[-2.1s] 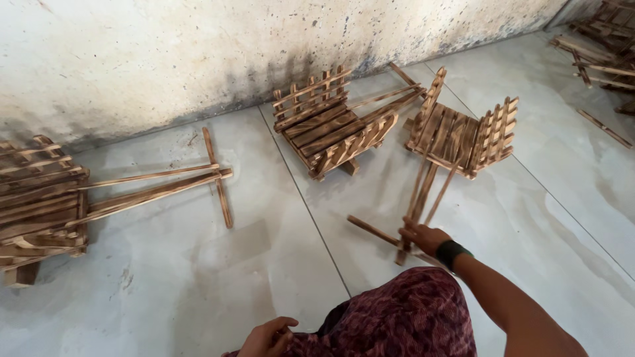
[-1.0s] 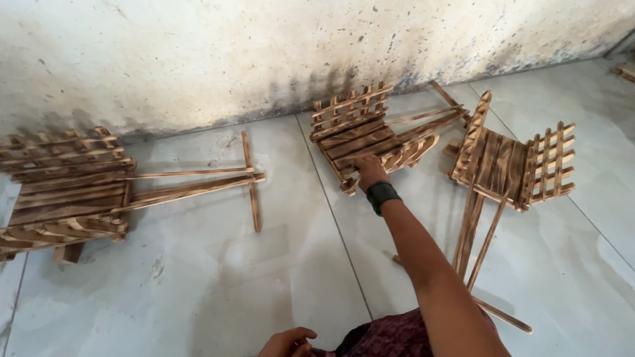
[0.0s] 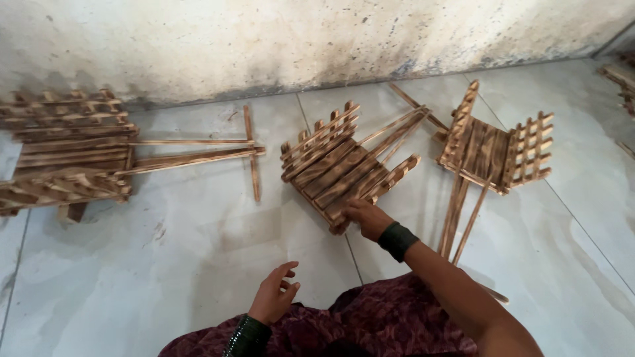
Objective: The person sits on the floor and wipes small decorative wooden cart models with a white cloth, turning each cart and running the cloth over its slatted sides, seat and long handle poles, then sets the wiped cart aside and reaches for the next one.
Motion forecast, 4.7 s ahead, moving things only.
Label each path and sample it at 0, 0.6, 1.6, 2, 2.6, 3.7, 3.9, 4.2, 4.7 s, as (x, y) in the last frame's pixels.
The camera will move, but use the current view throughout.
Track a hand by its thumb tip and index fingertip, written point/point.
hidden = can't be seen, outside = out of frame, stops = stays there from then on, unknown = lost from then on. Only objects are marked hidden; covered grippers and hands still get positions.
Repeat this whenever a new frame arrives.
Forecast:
wooden cart model: (342, 177) (355, 174) (299, 221) (288, 236) (280, 235) (268, 242) (265, 241) (262, 241) (260, 228)
white cloth: hidden hidden (345, 232) (334, 265) (329, 279) (307, 257) (276, 266) (298, 199) (288, 199)
left hand: (296, 285)/(294, 263) (316, 279)/(310, 261) (310, 289)/(307, 260) (274, 305)/(285, 279) (257, 302)/(271, 279) (248, 302)/(234, 287) (248, 304)/(234, 288) (250, 292)/(239, 279) (249, 295)/(242, 277)
right hand: (361, 221)/(344, 215) (398, 177)/(414, 160) (335, 235)/(365, 209) (324, 265)/(350, 235) (327, 287)/(337, 242) (311, 266)/(297, 259) (285, 270)/(273, 259) (301, 208)/(300, 190) (217, 243)/(219, 241)

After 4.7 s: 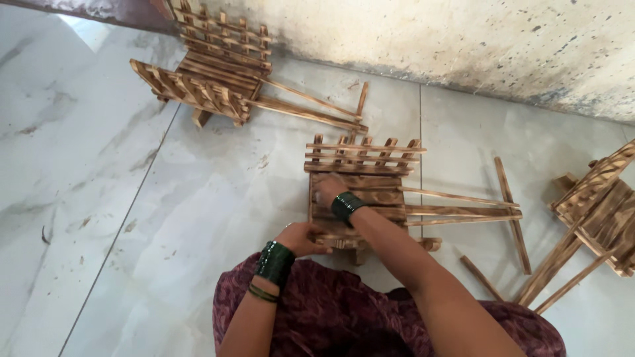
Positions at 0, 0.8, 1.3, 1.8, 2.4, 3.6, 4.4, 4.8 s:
wooden cart model: (361, 198) (375, 212) (375, 212) (375, 212) (375, 212) (374, 197) stops
white cloth: (396, 182) (382, 175) (351, 201) (346, 222) (359, 229) hidden (343, 179) hidden
left hand: (328, 253)/(323, 233) (341, 206)/(339, 188) (328, 202)/(331, 206) (327, 207)/(335, 200) (354, 234)/(355, 216) (346, 229)/(339, 228) stops
right hand: (314, 194)/(314, 193) (406, 169)/(400, 159) (378, 198)/(390, 174) (370, 227)/(359, 223) (362, 234)/(359, 222) (325, 193)/(323, 191) (343, 179)/(344, 179) (390, 170)/(384, 168)

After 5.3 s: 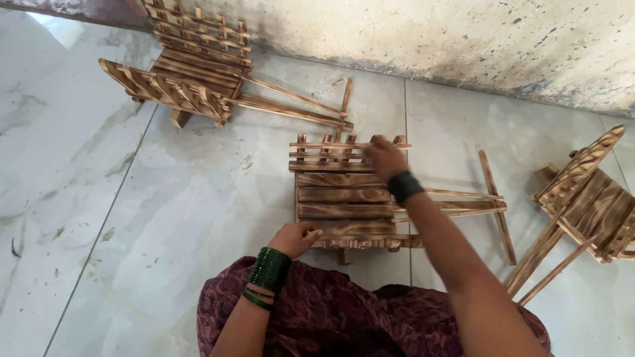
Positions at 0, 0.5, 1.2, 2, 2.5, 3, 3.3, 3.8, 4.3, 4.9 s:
wooden cart model: (347, 197) (347, 198) (344, 198) (344, 198) (346, 200) (345, 199) (345, 204) (348, 205) (344, 210) (349, 210)
white cloth: hidden hidden (343, 167) hidden hidden hidden (401, 230) (311, 225) (319, 231) (331, 238)
left hand: (320, 232)/(314, 233) (322, 234)/(316, 236) (322, 236)/(316, 236) (323, 234)/(317, 232) (323, 233)/(314, 235) (315, 222)/(304, 214) (315, 228)/(307, 221) (305, 217)/(299, 212) (302, 221)/(298, 228) (300, 221)/(298, 225)
right hand: (371, 155)/(366, 152) (364, 157)/(367, 152) (348, 163)/(344, 157) (291, 201)/(290, 200) (376, 224)/(375, 212) (321, 226)/(318, 221) (383, 227)/(376, 227) (314, 220)/(301, 215) (407, 225)/(390, 232) (332, 228)/(321, 233)

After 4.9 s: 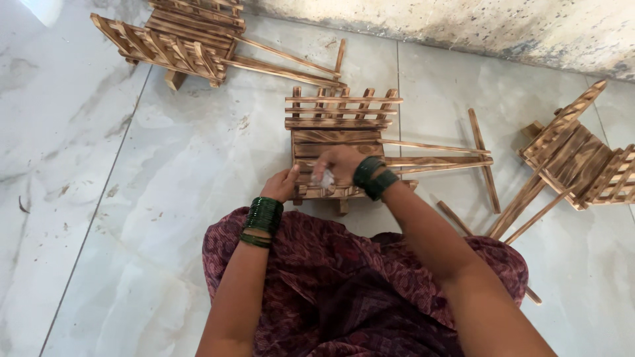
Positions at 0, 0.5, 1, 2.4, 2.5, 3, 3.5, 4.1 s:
white cloth: (326, 178) (367, 204) (349, 206) (400, 203) (399, 198) (348, 211) (428, 195) (421, 168)
left hand: (297, 167)/(296, 175) (303, 171)/(300, 179) (306, 173)/(306, 178) (306, 173)/(305, 177) (307, 172)/(307, 177) (309, 174)/(308, 177) (308, 188)/(305, 180) (309, 187)/(306, 179)
right hand: (327, 170)/(317, 175) (380, 208)/(371, 200) (352, 211)/(344, 205) (402, 210)/(397, 201) (403, 205)/(397, 195) (348, 218)/(345, 206) (428, 195)/(434, 188) (425, 155)/(427, 154)

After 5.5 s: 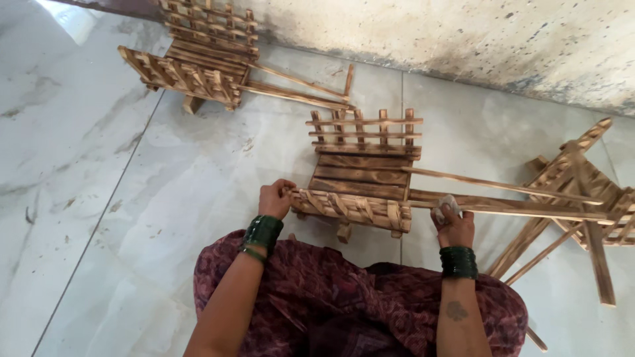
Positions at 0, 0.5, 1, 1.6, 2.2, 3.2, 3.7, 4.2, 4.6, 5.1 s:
wooden cart model: (362, 180) (399, 203) (407, 192) (417, 198) (408, 151) (388, 140) (390, 134) (404, 158) (394, 149) (401, 150)
white cloth: (446, 207) (494, 241) (469, 242) (437, 258) (393, 184) (417, 241) (363, 199) (351, 187) (333, 178) (279, 146)
left hand: (291, 191)/(293, 185) (312, 203)/(317, 190) (348, 217)/(328, 177) (379, 220)/(370, 187) (374, 262)/(393, 282) (266, 207)/(294, 209) (244, 177)/(270, 181) (259, 170)/(272, 164) (291, 195)/(259, 165) (286, 194)/(259, 156)
right hand: (446, 206)/(456, 202) (493, 244)/(510, 230) (469, 240)/(491, 235) (442, 266)/(454, 257) (394, 184)/(405, 175) (433, 240)/(422, 228) (373, 180)/(366, 182) (363, 178)/(359, 175) (342, 170)/(335, 167) (281, 168)/(270, 146)

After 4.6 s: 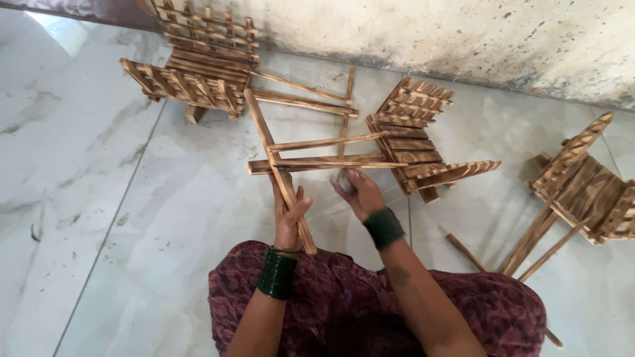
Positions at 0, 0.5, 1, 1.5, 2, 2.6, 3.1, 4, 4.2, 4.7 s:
wooden cart model: (409, 151) (416, 151) (411, 149) (418, 151) (418, 152) (413, 148) (410, 149) (429, 154) stops
white cloth: (344, 181) (296, 151) (393, 160) (299, 151) (309, 142) (321, 132) (350, 137) (348, 155) (383, 162) (305, 168)
left hand: (307, 200)/(273, 170) (302, 199)/(272, 162) (301, 197)/(270, 162) (298, 198)/(271, 162) (294, 199)/(266, 165) (298, 197)/(269, 162) (298, 197)/(269, 163) (291, 205)/(267, 168) (290, 206)/(266, 168) (279, 201)/(261, 171)
right hand: (354, 173)/(346, 170) (298, 172)/(288, 151) (392, 163)/(392, 154) (304, 173)/(294, 156) (388, 173)/(381, 155) (319, 140)/(324, 124) (354, 138)/(354, 130) (363, 171)/(349, 160) (392, 178)/(384, 164) (308, 193)/(304, 177)

